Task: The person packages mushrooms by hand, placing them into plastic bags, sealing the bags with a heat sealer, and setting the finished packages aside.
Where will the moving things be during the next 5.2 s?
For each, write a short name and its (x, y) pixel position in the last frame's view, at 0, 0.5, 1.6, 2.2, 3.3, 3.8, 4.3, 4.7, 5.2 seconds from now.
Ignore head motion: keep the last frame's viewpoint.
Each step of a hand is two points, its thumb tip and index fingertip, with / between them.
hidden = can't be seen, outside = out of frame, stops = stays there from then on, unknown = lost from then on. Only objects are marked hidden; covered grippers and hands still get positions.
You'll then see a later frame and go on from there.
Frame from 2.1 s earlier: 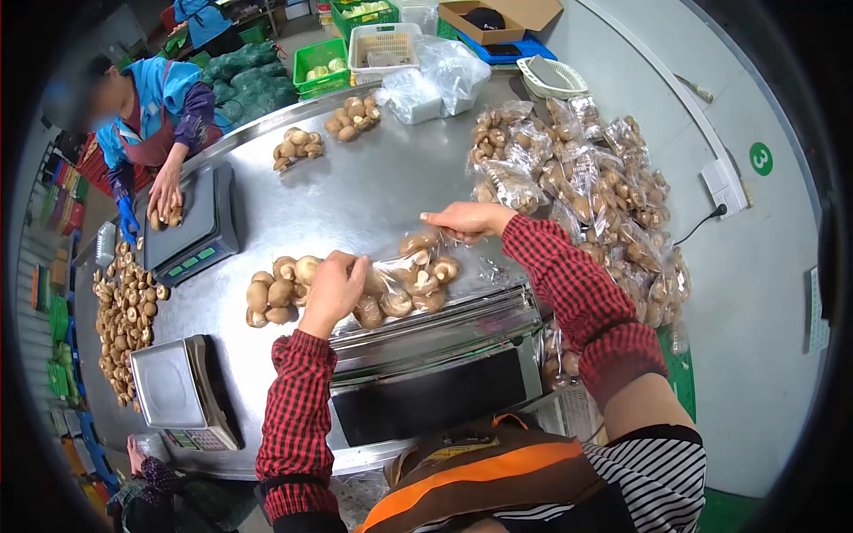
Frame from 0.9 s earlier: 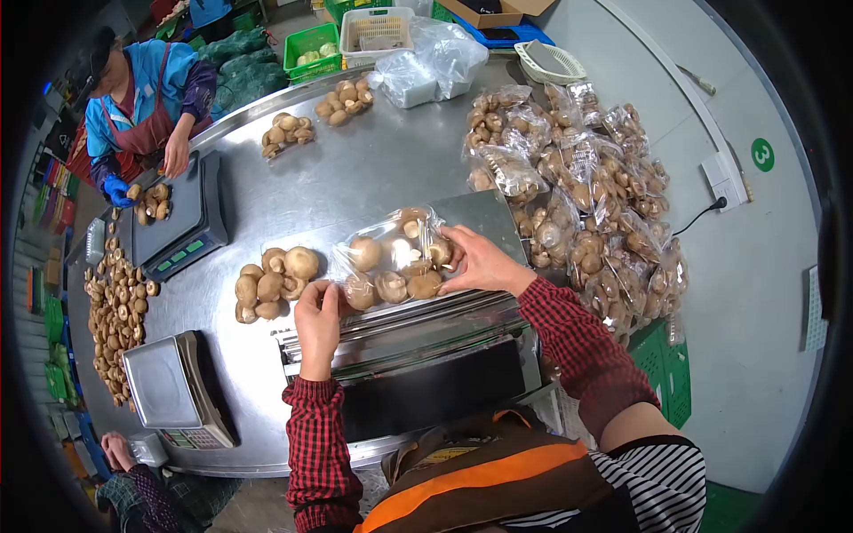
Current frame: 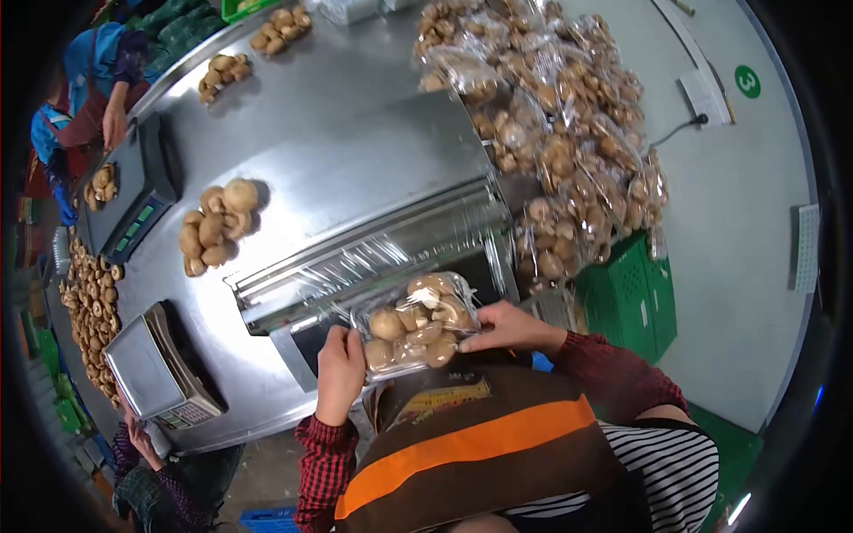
clear tray of brown mushrooms: (416, 326) (426, 335) (445, 333) (488, 358) (480, 439) (487, 442) (480, 435) (474, 437) (469, 399)
clear plastic wrapping film: (367, 263) (373, 245) stops
left hand: (353, 330)/(351, 338) (397, 375)/(375, 344) (377, 322)/(369, 332) (447, 326)/(449, 327) (461, 405)/(466, 378) (451, 400)/(463, 371) (440, 397)/(459, 368) (435, 391)/(459, 365) (430, 344)/(468, 345)
right hand: (464, 344)/(469, 342) (459, 361)/(481, 301) (515, 321)/(525, 329) (513, 387)/(501, 380) (520, 417)/(522, 405) (517, 425)/(513, 413) (488, 409)/(491, 396) (485, 426)/(465, 422) (534, 421)/(527, 369)

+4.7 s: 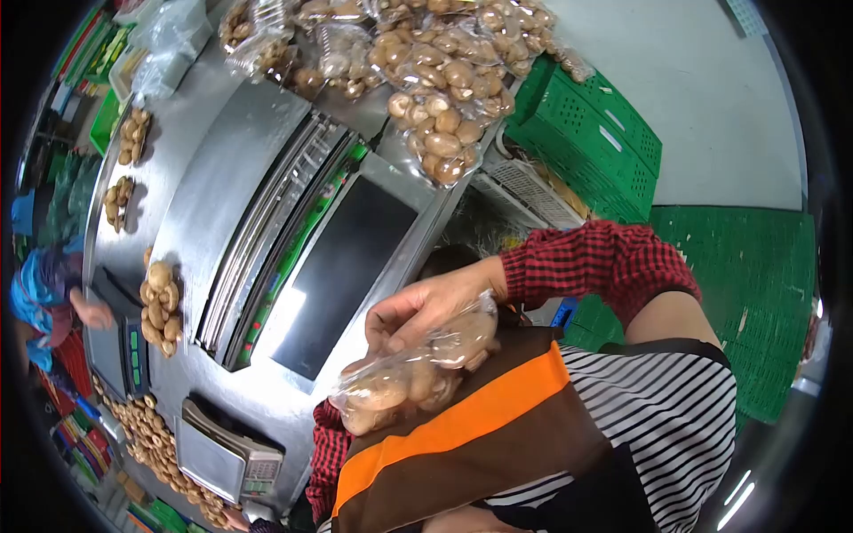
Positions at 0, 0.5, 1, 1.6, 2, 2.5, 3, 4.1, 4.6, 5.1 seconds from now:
clear tray of brown mushrooms: (416, 366) (379, 330) (357, 37) stops
clear tray of brown mushrooms: (160, 306) (160, 306) (160, 306) (160, 306) (182, 221) (201, 198) (210, 196) (216, 203) (215, 205) (301, 271)
clear plastic wrapping film: (271, 233) (271, 233) (271, 233) (271, 233) (271, 233) (271, 233) (270, 249) (265, 167) (265, 163) (273, 245)
left hand: (326, 338)/(358, 299) (312, 295)/(367, 274) (285, 255)/(318, 229) (175, 322)/(138, 365) (193, 230)/(145, 237) (217, 216)/(159, 211) (212, 305)/(212, 320) (215, 246)/(166, 220) (189, 259)/(195, 256) (244, 310)/(256, 317)
right hand: (395, 352)/(384, 356) (450, 322)/(404, 266) (405, 29)/(406, 14) (130, 280)/(117, 263) (158, 203)/(156, 191) (182, 177)/(182, 165) (299, 135)/(326, 123) (206, 130)/(221, 143) (233, 138)/(249, 141) (342, 188)/(346, 206)

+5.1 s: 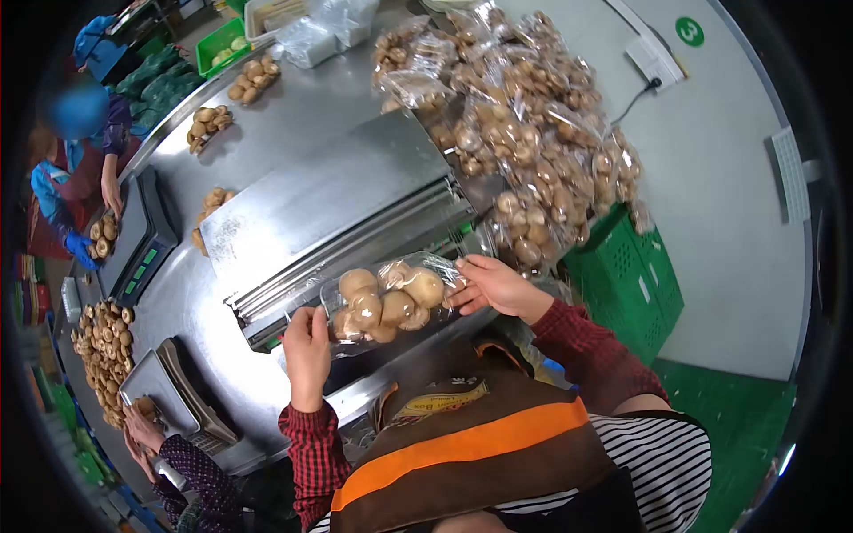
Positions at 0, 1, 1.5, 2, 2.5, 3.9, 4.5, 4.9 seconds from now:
clear tray of brown mushrooms: (386, 301) (470, 405) (590, 158) hidden hidden hidden hidden hidden
clear tray of brown mushrooms: (211, 213) (211, 213) (211, 213) (211, 213) (211, 213) (211, 213) (333, 217) (325, 215)
clear plastic wrapping film: (360, 253) (360, 253) (360, 253) (360, 253) (360, 253) (357, 258) (342, 205) (379, 192)
left hand: (318, 307)/(322, 318) (483, 390)/(490, 377) (441, 300)/(456, 307) (239, 319)/(241, 315) (191, 255)/(202, 258) (279, 283)/(276, 307) (290, 224)/(268, 193) (302, 249)/(261, 208)
right hand: (460, 254)/(453, 269) (518, 362)/(494, 348) (622, 174)/(606, 175) (491, 117)/(501, 104) (217, 179)/(230, 182) (423, 205)/(440, 212) (349, 129)/(341, 142) (361, 167)/(381, 168)

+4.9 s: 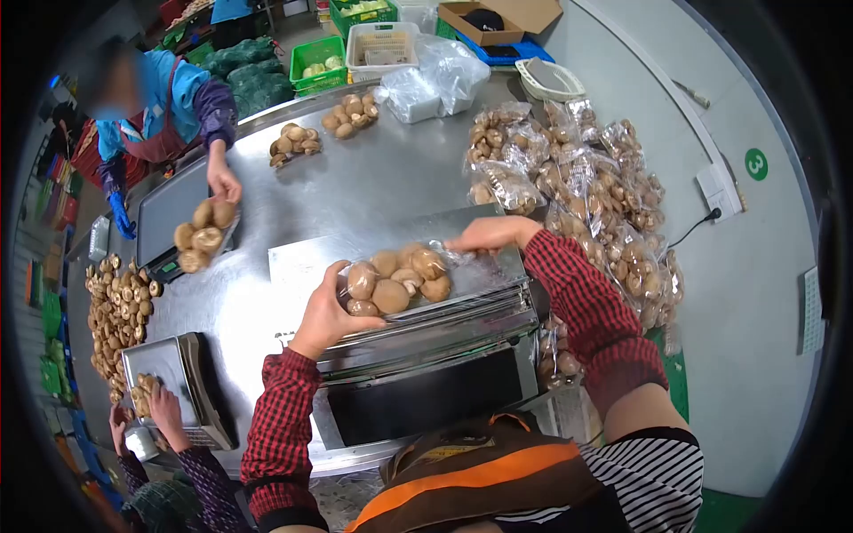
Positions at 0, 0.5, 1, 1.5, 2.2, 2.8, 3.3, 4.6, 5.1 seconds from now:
clear tray of brown mushrooms: (393, 280) (407, 282) (444, 391) (482, 406) (473, 458) (665, 286) hidden hidden hidden
clear plastic wrapping film: (453, 277) (416, 325) (413, 333) (413, 333) (413, 333) (413, 333) (413, 333) (430, 328) (410, 269)
left hand: (378, 321)/(345, 266) (337, 291)/(339, 303) (385, 396)/(381, 406) (474, 387)/(465, 392) (557, 478)/(558, 467) (510, 391)/(511, 365) (285, 323)/(248, 313) (361, 345)/(350, 358) (338, 228)/(346, 218)
right hand: (451, 257)/(466, 261) (476, 249)/(468, 254) (523, 386)/(516, 393) (516, 406)/(513, 404) (574, 472)/(565, 444) (682, 277)/(681, 272) (512, 186)/(512, 176) (504, 307)/(511, 312) (483, 186)/(467, 193)

